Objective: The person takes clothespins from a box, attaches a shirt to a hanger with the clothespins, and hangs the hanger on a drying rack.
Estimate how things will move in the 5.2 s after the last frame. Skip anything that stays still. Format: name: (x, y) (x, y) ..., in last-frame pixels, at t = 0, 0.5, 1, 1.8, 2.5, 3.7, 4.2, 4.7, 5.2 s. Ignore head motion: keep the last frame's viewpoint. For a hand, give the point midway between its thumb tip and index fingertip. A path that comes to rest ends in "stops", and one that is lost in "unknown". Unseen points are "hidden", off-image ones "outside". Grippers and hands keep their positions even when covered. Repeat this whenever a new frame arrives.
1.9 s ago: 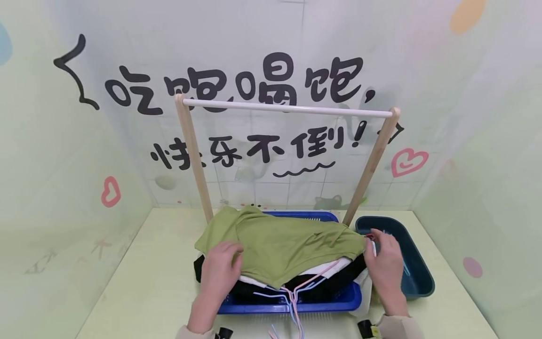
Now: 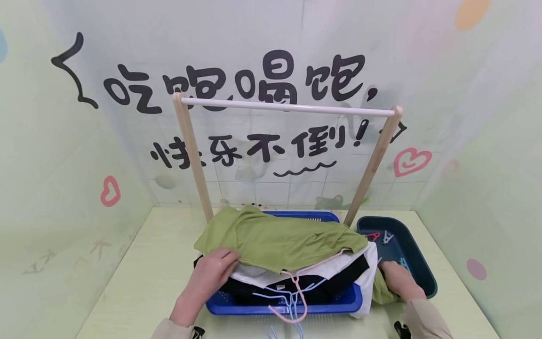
green T-shirt: (284, 240) (282, 232) (282, 230) (279, 234) (271, 238) (270, 234) (278, 236) stops
pink hanger: (294, 277) (302, 246) (299, 234) (294, 216) (296, 211) (295, 213) (293, 215) stops
teal clothespin: hidden (394, 268) (395, 257) (308, 245) (262, 224) (256, 229) stops
left hand: (232, 259) (232, 246) stops
right hand: (372, 273) (381, 272) (384, 257) (307, 242) (256, 221) (256, 229) (319, 231) (376, 241) (375, 264)

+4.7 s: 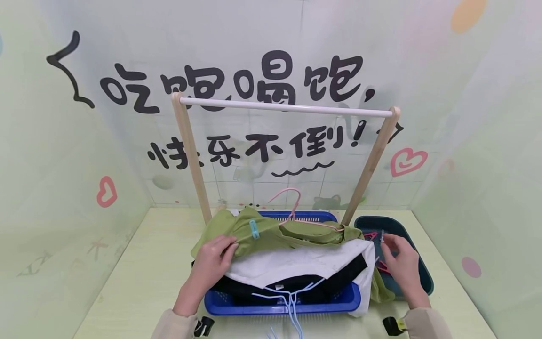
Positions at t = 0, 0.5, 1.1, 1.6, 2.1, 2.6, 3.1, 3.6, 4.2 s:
red clothespin: (382, 267) (382, 264) (382, 263) (383, 262) (381, 237) (369, 227) (358, 226) stops
right hand: (374, 240) (373, 263) (371, 264) (375, 266) (372, 238) (367, 223) (355, 222) (350, 224) (347, 233)

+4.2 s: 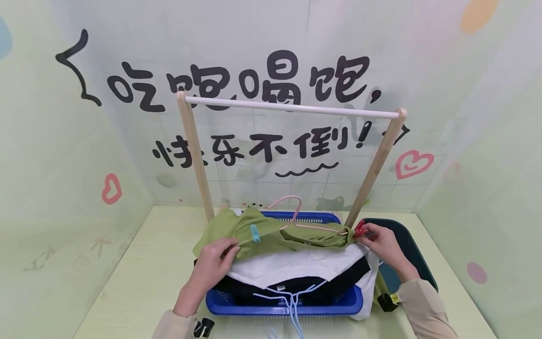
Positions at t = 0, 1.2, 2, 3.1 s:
green T-shirt: (281, 237) (309, 197) stops
pink hanger: (295, 219) (323, 145) (313, 146) (313, 147)
teal clothespin: (255, 233) (279, 148) (275, 151) (281, 148)
red clothespin: (359, 230) (407, 190) (397, 195) (394, 199)
left hand: (232, 246) (252, 161) stops
right hand: (350, 235) (400, 199) (393, 205) (388, 209)

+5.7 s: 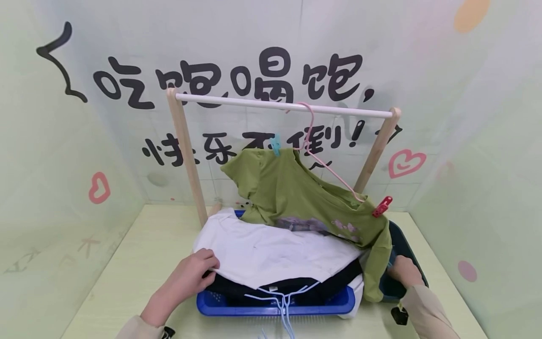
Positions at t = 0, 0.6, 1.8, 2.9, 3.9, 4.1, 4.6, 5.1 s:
white T-shirt: (282, 255) (280, 250) (279, 242) (273, 239) (272, 241) (272, 242) (265, 246) (255, 249)
light blue hanger: (284, 297) (288, 285) (293, 257) (294, 248) (293, 234) (290, 230) (300, 216) (299, 220)
teal clothespin: (392, 263) (399, 257) (393, 251) (326, 223) (258, 210) (248, 215) (242, 229) (241, 234)
left hand: (207, 270) (208, 262) (210, 252) (210, 248) (210, 245) stops
right hand: (386, 269) (392, 259) (391, 251) (327, 222) (255, 208) (245, 209) (233, 225) (231, 231)

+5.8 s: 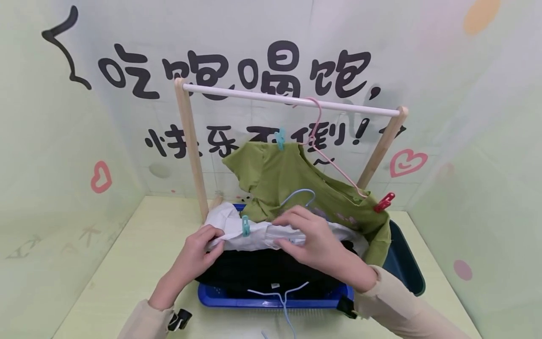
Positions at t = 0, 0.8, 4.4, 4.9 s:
white T-shirt: (271, 237) (285, 237) (281, 240) (281, 240)
light blue hanger: (304, 209) (294, 216) (291, 223) (291, 223)
right hand: (267, 233) (383, 226) unknown

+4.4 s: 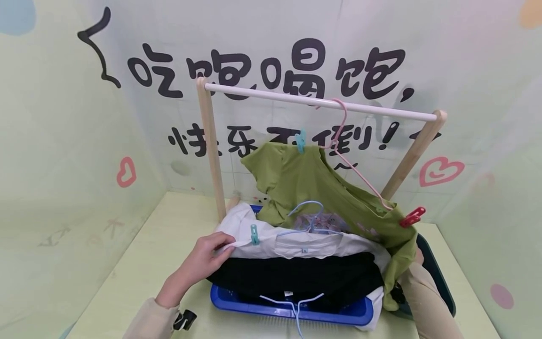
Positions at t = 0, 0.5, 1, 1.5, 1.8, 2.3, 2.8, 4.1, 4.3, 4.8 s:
white T-shirt: (298, 246) (298, 247) (299, 245) (301, 246) (300, 245) (299, 245) (298, 248) (299, 236) (300, 226) (308, 214)
light blue hanger: (309, 229) (309, 229) (310, 229) (310, 229) (310, 228) (310, 230) (307, 233) (307, 218) (311, 195) (322, 145)
teal clothespin: (255, 234) (255, 235) (255, 235) (255, 235) (255, 235) (254, 236) (250, 238) (247, 217) (250, 193) (260, 145)
grey clothespin: hidden hidden hidden (428, 260) (419, 270) (379, 251) (362, 241) (373, 236) (378, 227) (395, 189)
left hand: (227, 248) (227, 248) (228, 248) (228, 248) (227, 248) (227, 248) (224, 247) (220, 224) (222, 203) (231, 156)

